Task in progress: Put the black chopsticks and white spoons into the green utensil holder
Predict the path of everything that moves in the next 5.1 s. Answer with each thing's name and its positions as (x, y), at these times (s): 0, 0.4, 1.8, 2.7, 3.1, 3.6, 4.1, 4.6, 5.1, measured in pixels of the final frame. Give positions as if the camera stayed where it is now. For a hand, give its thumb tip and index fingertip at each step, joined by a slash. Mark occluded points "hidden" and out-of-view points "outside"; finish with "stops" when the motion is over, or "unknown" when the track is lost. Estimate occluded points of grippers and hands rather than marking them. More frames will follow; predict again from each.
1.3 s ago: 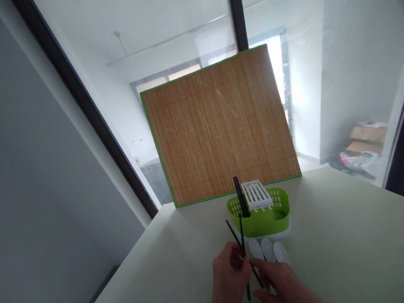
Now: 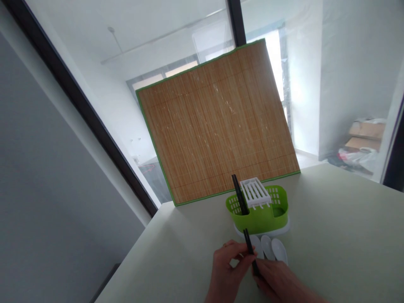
pair of black chopsticks: (253, 259) (209, 195) (236, 196) stops
white spoon: (259, 252) (259, 252) (259, 252) (264, 266) (259, 267) (256, 250) (224, 196) (231, 194) (232, 198)
left hand: (253, 256)/(257, 251) (209, 194)/(208, 190) (237, 190)/(236, 194) (248, 242)/(247, 239) (250, 239)/(252, 246) (248, 246)/(253, 244) (216, 190)/(216, 191) (226, 190)/(226, 191) (228, 196)/(226, 195)
right hand: (259, 279)/(252, 280) (261, 268)/(253, 253) (261, 268)/(256, 271) (266, 253)/(262, 246) (263, 254)/(261, 246) (258, 261)/(263, 268) (269, 241)/(265, 237) (270, 243)/(266, 237) (271, 246)/(268, 242)

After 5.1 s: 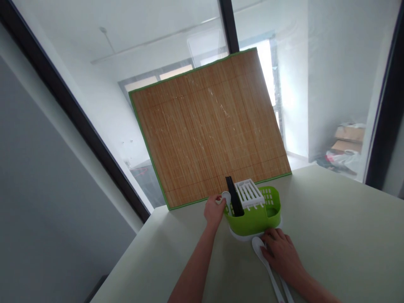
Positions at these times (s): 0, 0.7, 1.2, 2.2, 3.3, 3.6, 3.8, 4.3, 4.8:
white spoon: (266, 265) (265, 263) (252, 240) (225, 198) (227, 201) stops
white spoon: (282, 280) (282, 280) (282, 280) (282, 280) (276, 267) (276, 267) (274, 268) (263, 252) (259, 245)
left hand: (223, 199)/(221, 197) (255, 247)/(254, 240) (244, 233)/(245, 230) (219, 191)/(219, 191) (261, 255)/(260, 263) (264, 261)/(264, 266) (262, 256)/(262, 264) (267, 262)/(270, 263) (259, 251)/(261, 255)
right hand: (265, 246)/(262, 243) (262, 242)/(259, 242) (270, 246)/(264, 242) (269, 239)/(269, 243) (267, 244)/(270, 249) (269, 247)/(271, 253) (267, 245)/(267, 250) (266, 237)/(261, 232) (262, 249)/(257, 244)

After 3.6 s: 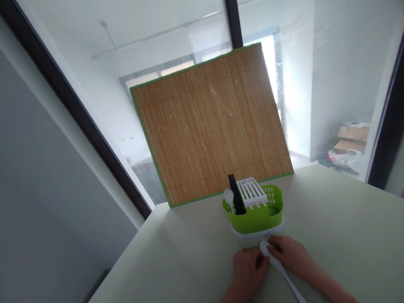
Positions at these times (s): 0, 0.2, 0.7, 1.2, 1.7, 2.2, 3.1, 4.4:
white spoon: (279, 266) (277, 266) (267, 251) (262, 244) (258, 245) (239, 214) (229, 199) (230, 200)
left hand: (265, 259)/(265, 264) (264, 254)/(263, 262) (269, 260)/(271, 261) (261, 250)/(263, 253) (253, 247)/(251, 238) (227, 212)/(227, 209) (224, 193)/(222, 197) (262, 276)/(261, 280)
right hand: (270, 246)/(272, 251) (268, 244)/(268, 248) (268, 236)/(263, 230) (264, 247)/(258, 242) (261, 246)/(263, 251) (263, 245)/(260, 245) (262, 252)/(257, 254) (267, 244)/(263, 243)

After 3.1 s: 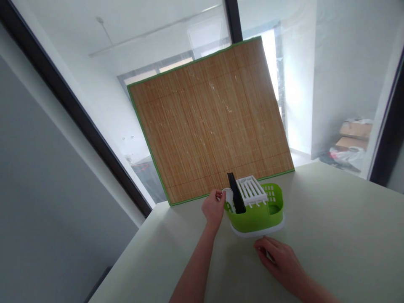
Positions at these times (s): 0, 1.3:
left hand: (223, 192)/(221, 195) (262, 274)/(260, 278)
right hand: (262, 251)/(257, 253) (267, 242)/(263, 241)

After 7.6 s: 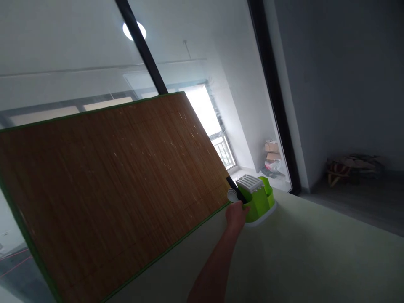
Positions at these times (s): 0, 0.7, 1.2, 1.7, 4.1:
green utensil holder: (256, 202) (229, 244) (212, 280) (212, 284) (212, 284)
pair of black chopsticks: (236, 190) (207, 224) (192, 256) stops
bunch of black chopsticks: (238, 190) (210, 223) (196, 254) stops
white spoon: (233, 196) (196, 238) (175, 279) (169, 281) hidden
white spoon: (232, 196) (197, 237) (178, 277) (173, 278) hidden
white spoon: (232, 197) (197, 237) (179, 277) (175, 277) hidden
left hand: (248, 207)/(243, 210) (213, 257)/(207, 262) outside (183, 267)/(176, 251) unknown

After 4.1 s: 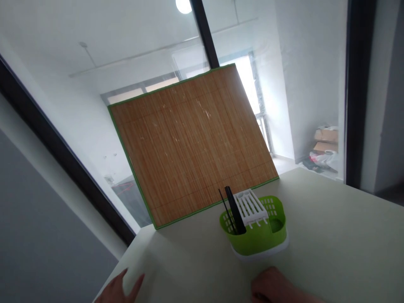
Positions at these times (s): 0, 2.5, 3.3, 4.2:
green utensil holder: (255, 228) (255, 228) (258, 228) (165, 236)
pair of black chopsticks: (234, 211) outside outside outside
bunch of black chopsticks: (237, 210) outside outside outside

